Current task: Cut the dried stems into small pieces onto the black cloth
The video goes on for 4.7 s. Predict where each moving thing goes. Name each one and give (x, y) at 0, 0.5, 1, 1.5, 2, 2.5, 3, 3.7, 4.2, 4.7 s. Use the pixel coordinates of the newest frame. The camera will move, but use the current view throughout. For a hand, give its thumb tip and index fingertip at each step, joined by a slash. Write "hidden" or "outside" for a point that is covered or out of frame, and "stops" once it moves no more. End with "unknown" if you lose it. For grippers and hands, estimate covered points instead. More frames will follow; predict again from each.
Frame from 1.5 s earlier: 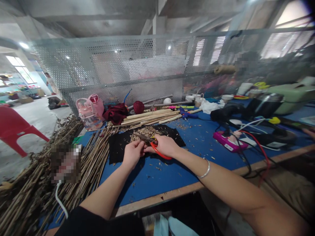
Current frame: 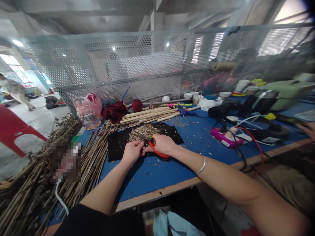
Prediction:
short dried stem piece: (143, 142) (140, 140) (143, 142) (144, 143) (142, 142) (140, 139) (138, 135) (142, 140) stops
left hand: (147, 141)/(146, 148) (144, 137)/(143, 141) (145, 139)/(144, 145) (146, 140)/(145, 147) (145, 140)/(144, 147) (142, 135)/(142, 135) (140, 132)/(139, 134) (143, 137)/(144, 139) (143, 139)/(145, 142) (142, 138)/(143, 143)
right hand: (145, 150)/(154, 142) (145, 147)/(154, 140) (145, 149)/(154, 142) (144, 151)/(152, 141) (144, 151)/(153, 143) (145, 143)/(154, 138) (146, 145)/(152, 134) (146, 148)/(151, 138) (146, 149)/(154, 142) (147, 149)/(155, 143)

